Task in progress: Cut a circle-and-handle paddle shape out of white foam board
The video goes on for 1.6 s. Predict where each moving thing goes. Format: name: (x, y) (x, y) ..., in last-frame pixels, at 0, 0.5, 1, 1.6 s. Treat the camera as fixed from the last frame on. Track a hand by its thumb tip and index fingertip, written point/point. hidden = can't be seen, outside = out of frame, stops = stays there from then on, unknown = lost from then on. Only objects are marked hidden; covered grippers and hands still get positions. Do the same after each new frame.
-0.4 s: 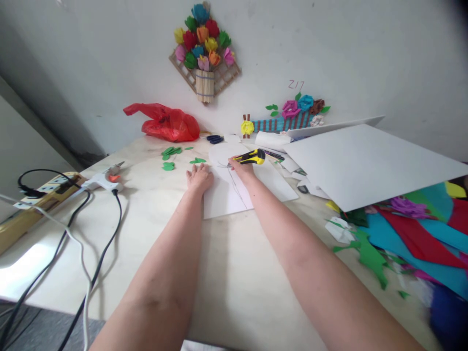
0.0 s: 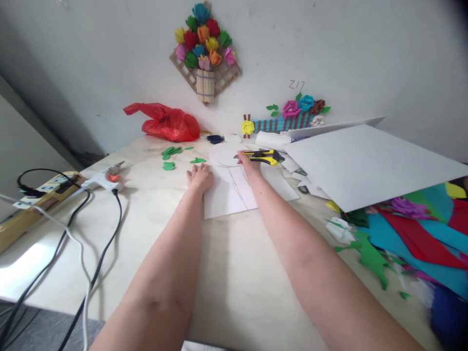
yellow and black utility knife: (261, 156) (261, 153) (251, 158) (249, 159)
right hand: (240, 151)/(240, 153) (238, 153)/(239, 154) (230, 160)/(232, 161) (229, 160)/(231, 161)

